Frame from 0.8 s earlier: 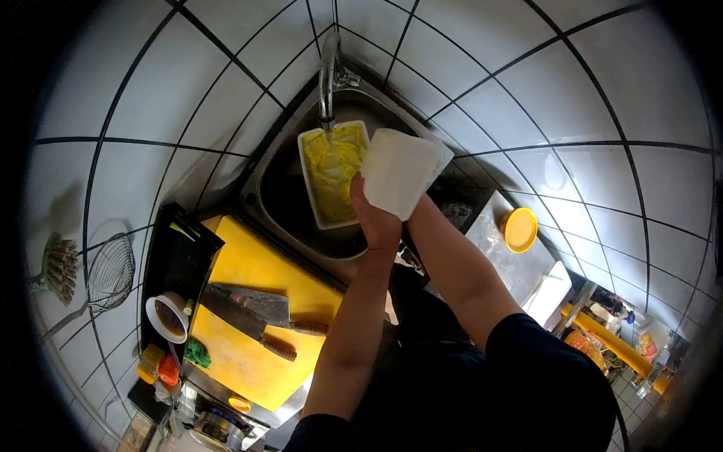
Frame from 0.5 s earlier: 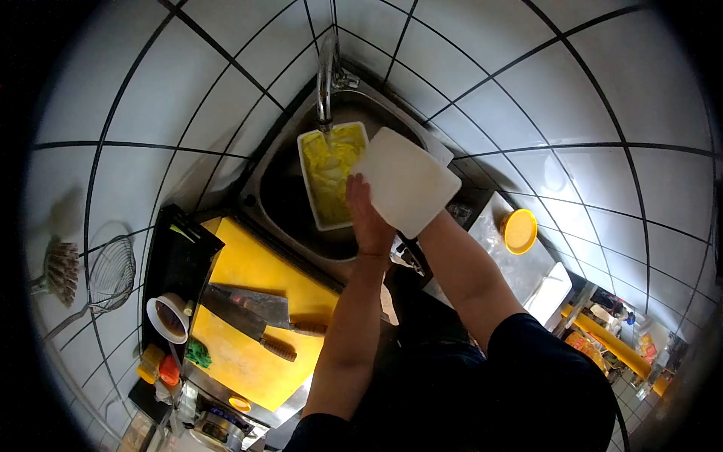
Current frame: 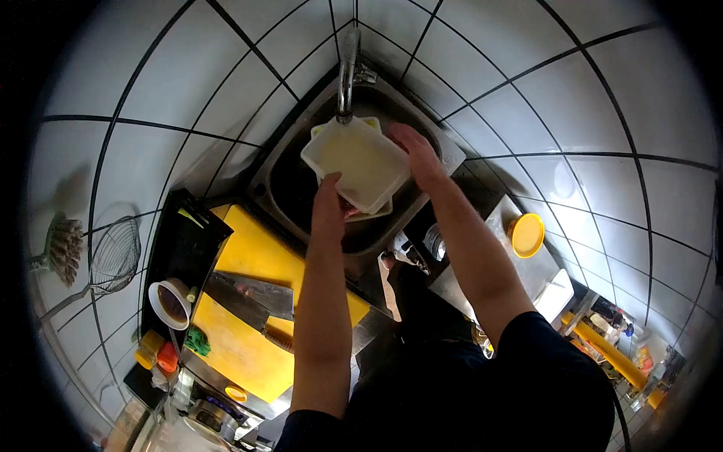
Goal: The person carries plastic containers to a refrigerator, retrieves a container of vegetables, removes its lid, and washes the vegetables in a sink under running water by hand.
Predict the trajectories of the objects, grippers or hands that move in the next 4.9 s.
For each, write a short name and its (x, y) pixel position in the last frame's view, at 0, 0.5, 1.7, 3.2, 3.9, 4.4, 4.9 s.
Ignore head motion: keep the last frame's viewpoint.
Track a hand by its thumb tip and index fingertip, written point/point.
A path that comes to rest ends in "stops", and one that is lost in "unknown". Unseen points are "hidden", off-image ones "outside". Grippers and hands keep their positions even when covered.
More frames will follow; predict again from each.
empty white plastic container: (356, 164) (370, 163) (330, 175) (345, 171) (343, 177) (376, 184) (411, 178)
left hand: (336, 172)/(343, 173) (350, 156)/(338, 161) (307, 198)/(293, 178) (328, 208)/(320, 180) (321, 213)/(314, 185) (372, 212)/(348, 183) (424, 224)/(414, 182)
right hand: (397, 129)/(389, 126) (376, 164)/(384, 121) (355, 141)/(370, 142) (390, 120)/(389, 140) (396, 141)/(387, 148) (403, 148)/(395, 150) (406, 151)/(392, 152)

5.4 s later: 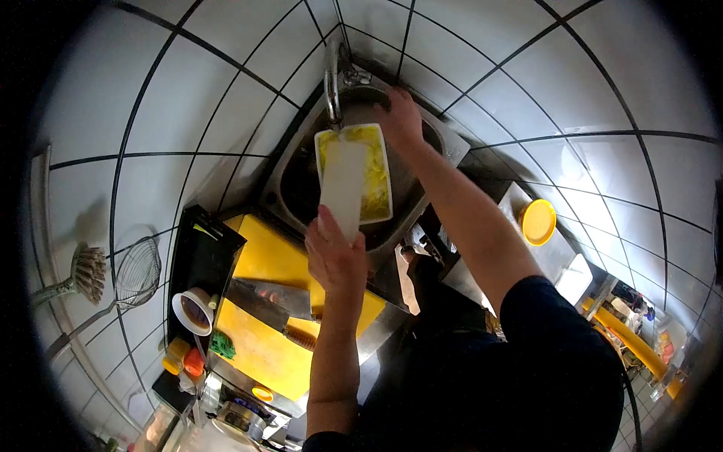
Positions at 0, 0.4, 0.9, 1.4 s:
empty white plastic container: (343, 189) (319, 208) (321, 220) (313, 251)
chrome faucet handle: (358, 77) (358, 77) (367, 79) (373, 83)
left hand: (356, 239)/(320, 206) (337, 251)/(298, 227) (349, 262)/(320, 238) (352, 288)/(331, 267)
right hand: (378, 103)/(387, 87) (357, 80)/(365, 76) (366, 89)/(381, 75) (383, 125)/(386, 104)

